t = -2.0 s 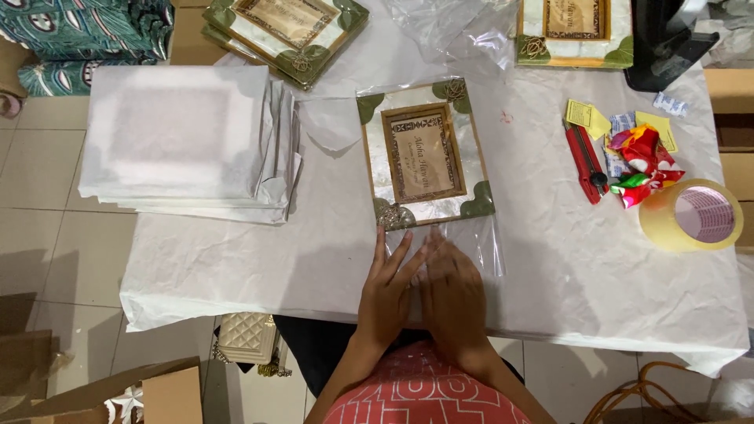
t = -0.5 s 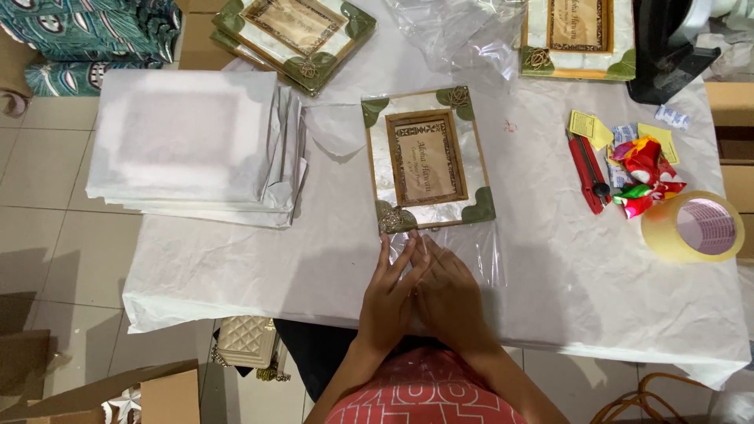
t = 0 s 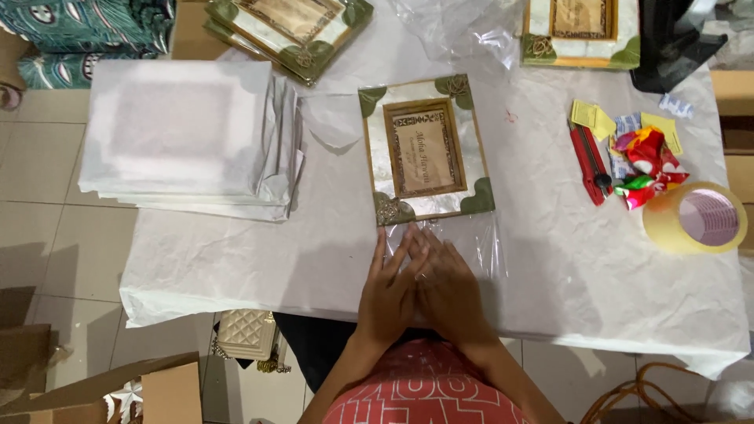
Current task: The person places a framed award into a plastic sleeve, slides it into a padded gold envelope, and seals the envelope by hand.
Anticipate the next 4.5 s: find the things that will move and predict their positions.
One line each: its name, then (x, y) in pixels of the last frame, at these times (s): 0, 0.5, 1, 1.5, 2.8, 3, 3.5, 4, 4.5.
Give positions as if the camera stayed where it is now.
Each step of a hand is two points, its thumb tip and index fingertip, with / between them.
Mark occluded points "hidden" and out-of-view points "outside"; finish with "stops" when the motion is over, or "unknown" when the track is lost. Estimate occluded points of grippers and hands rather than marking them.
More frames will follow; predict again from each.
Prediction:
picture frame in clear plastic sleeve: (425, 151) (428, 152) (427, 153) (462, 166) (394, 222) (393, 221) (390, 219) (397, 224) (405, 205)
small yellow printed card: (583, 113) (583, 113) (583, 113) (583, 113) (586, 108) (591, 101) (487, 141) (456, 170) (460, 187)
left hand: (412, 272)/(427, 248) (368, 248)/(386, 227) (379, 223)/(396, 208) (379, 196)/(397, 170) (412, 134)/(416, 133) (417, 142)/(418, 133) (411, 144)/(414, 133) (420, 147)/(427, 142) (547, 211)/(533, 151)
right hand: (414, 271)/(405, 239) (532, 242)/(522, 212) (502, 219)/(485, 199) (532, 194)/(542, 156) (568, 127)/(590, 104) (589, 108)/(587, 99) (496, 150)/(488, 140) (487, 177)/(449, 174) (536, 211)/(510, 208)

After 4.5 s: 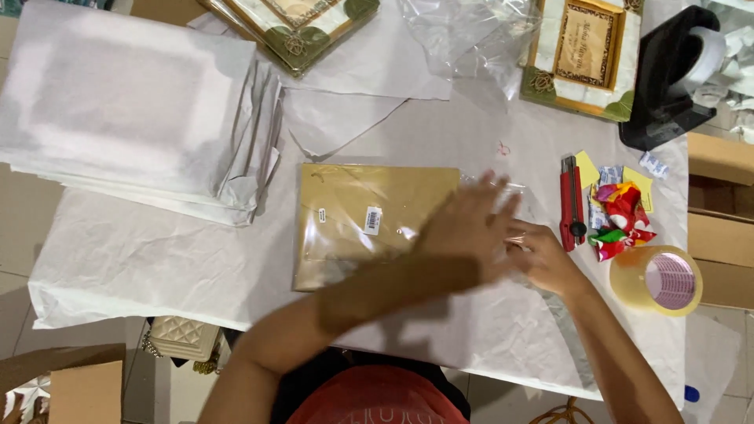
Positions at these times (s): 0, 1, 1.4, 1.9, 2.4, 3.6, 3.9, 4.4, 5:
picture frame in clear plastic sleeve: (379, 228) (363, 239) (362, 250) (380, 251) (402, 260) (457, 248) (457, 252) (462, 244) (488, 240)
small yellow printed card: (443, 225) (445, 253) (434, 252) (474, 252) (500, 279) (527, 214) (513, 210) hidden hidden
left hand: (523, 260)/(519, 196) (517, 271)/(526, 264) (523, 280)/(536, 277) (548, 286)/(546, 305) (563, 314)/(563, 337) (466, 341)/(403, 217) (470, 341)/(398, 222) (474, 340)/(390, 225) (465, 337)/(433, 207)
right hand: (509, 251)/(485, 245) (540, 255)/(502, 235) (535, 248)/(465, 212) (587, 255)/(528, 222) (602, 288)/(527, 253) (587, 192)/(538, 144) (540, 137)/(503, 150) (554, 104)/(512, 136) (687, 137)/(614, 174)

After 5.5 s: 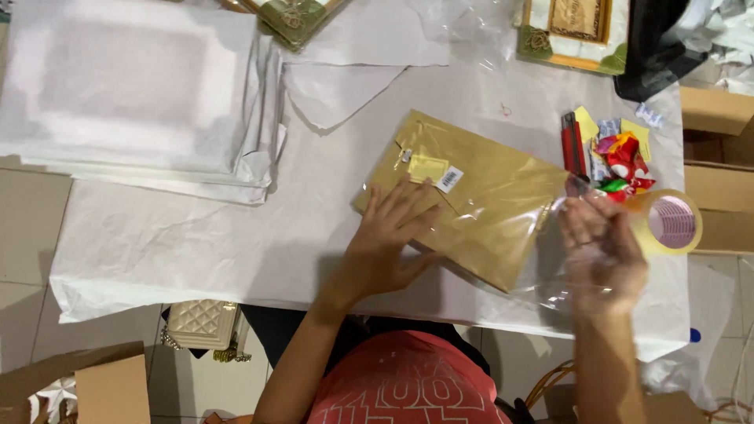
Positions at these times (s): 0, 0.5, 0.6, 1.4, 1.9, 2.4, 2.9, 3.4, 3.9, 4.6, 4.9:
picture frame in clear plastic sleeve: (463, 198) (435, 170) (438, 169) (442, 165) (439, 166) (437, 169) (438, 168) (435, 170) (433, 170) (471, 171) (470, 171)
small yellow printed card: (428, 168) (413, 145) (415, 144) (412, 142) (412, 142) (412, 142) (412, 142) (412, 142) (413, 141) (425, 132) (415, 137)
white and blue silica gel packet: hidden hidden hidden hidden (620, 166) (636, 217) (526, 259) (529, 250) (504, 235) (550, 180) (493, 166)
white and blue silica gel packet: (599, 167) (599, 167) (599, 167) (598, 174) (597, 179) (595, 198) stops
left hand: (444, 258)/(445, 210) (505, 316)/(504, 243) (510, 313)/(506, 243) (496, 286)/(504, 258) (495, 292)/(524, 273) (514, 297)/(529, 274) (524, 293)/(528, 262) (522, 289)/(520, 243) (513, 303)/(519, 263) (572, 277)/(576, 213) (602, 275)/(600, 179)
right hand: (623, 213)/(594, 201) (562, 237)/(525, 217) (589, 246)/(517, 239) (604, 172)/(606, 164) (636, 175)/(642, 161) (656, 227)/(658, 226) (559, 274)/(539, 260) (548, 267)/(530, 233) (534, 254)/(515, 231) (544, 226)/(544, 173) (562, 192)/(546, 189)

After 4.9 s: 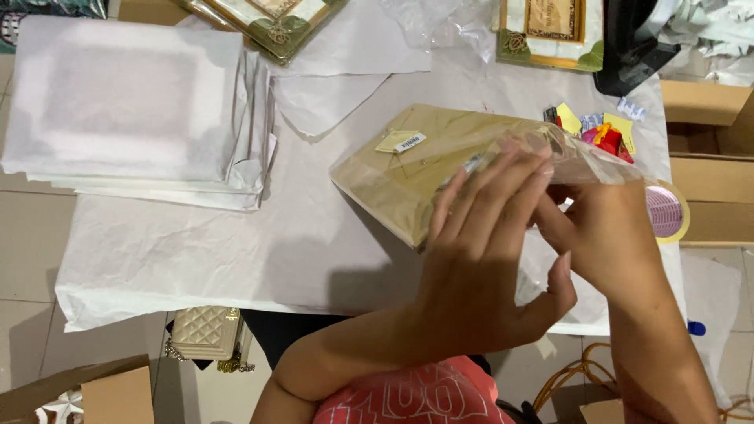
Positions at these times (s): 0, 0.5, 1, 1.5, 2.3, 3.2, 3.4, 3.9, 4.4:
picture frame in clear plastic sleeve: (442, 168) (435, 184) (431, 177) (419, 157) (415, 153) (421, 149) stops
small yellow printed card: (396, 141) (395, 151) (403, 139) (405, 117) stops
white and blue silica gel packet: (471, 165) (431, 173) (396, 146) (399, 123) stops
left hand: (560, 257)/(550, 167) (563, 279)/(561, 209) (541, 273)/(555, 224) (474, 280)/(491, 252) (408, 218)/(415, 183) (411, 260)/(415, 253) (416, 262)/(425, 252) (424, 267)/(426, 243) (404, 250)/(406, 246)
right hand: (532, 185)/(518, 183) (553, 201)/(512, 166) (524, 216)/(496, 172) (466, 215)/(459, 183) (462, 277)/(441, 248) (510, 240)/(487, 232) (488, 247)/(477, 228) (484, 243)/(467, 239) (479, 242)/(475, 237)

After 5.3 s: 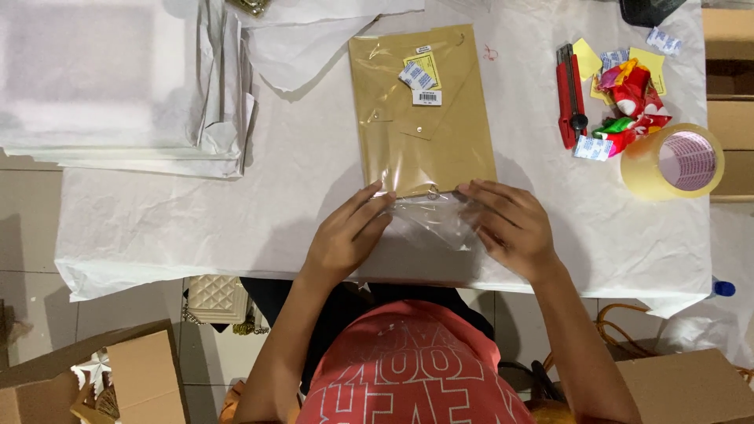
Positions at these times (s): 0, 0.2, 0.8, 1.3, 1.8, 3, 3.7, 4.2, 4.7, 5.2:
left hand: (388, 217)/(388, 214) (389, 219)/(391, 213) (403, 215)/(417, 204) (400, 207)/(403, 197) (403, 214)/(407, 192) (401, 183)/(404, 152) (432, 191)/(438, 178) (457, 202)/(451, 168) stops
right hand: (469, 217)/(470, 221) (467, 217)/(464, 222) (447, 214)/(439, 204) (470, 201)/(460, 198) (450, 213)/(447, 185) (461, 172)/(471, 171) (471, 171)/(461, 154) (507, 146)/(498, 127) outside outside

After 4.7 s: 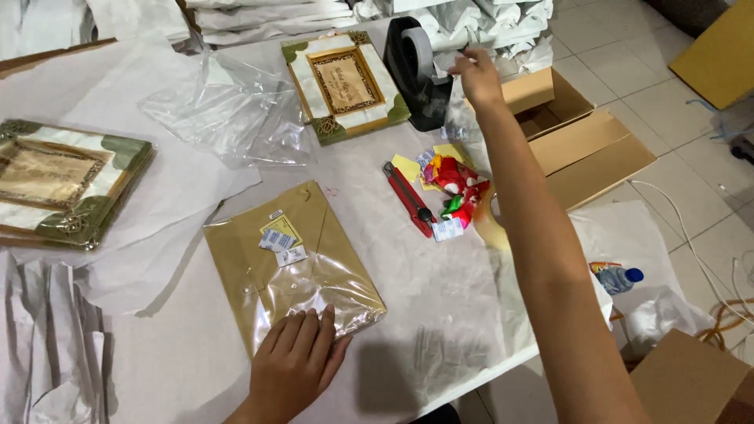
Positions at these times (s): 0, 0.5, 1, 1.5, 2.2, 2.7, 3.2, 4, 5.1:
picture frame in clear plastic sleeve: (293, 269) (293, 266) (291, 268) (291, 268) (280, 268) (270, 269) (272, 268) (280, 266) (285, 267)
piece of clear tape: hidden (442, 62) (441, 84) (441, 83) (339, 186) (277, 273) (278, 273) (289, 272) hidden
left hand: (351, 335)/(329, 311) (348, 336)/(327, 310) (346, 336)/(326, 312) (345, 338)/(326, 311) (308, 319)/(315, 307) (290, 320)/(297, 305) (293, 318)/(300, 305) (296, 319)/(303, 305) (327, 335)/(297, 301)
right hand: (463, 58)/(463, 52) (436, 56)/(453, 48) (448, 92)/(451, 86) (439, 88)/(446, 98) (351, 183)/(339, 192) (283, 264)/(278, 265) (297, 260)/(282, 267) (294, 279)/(286, 263) (339, 205)/(326, 194)

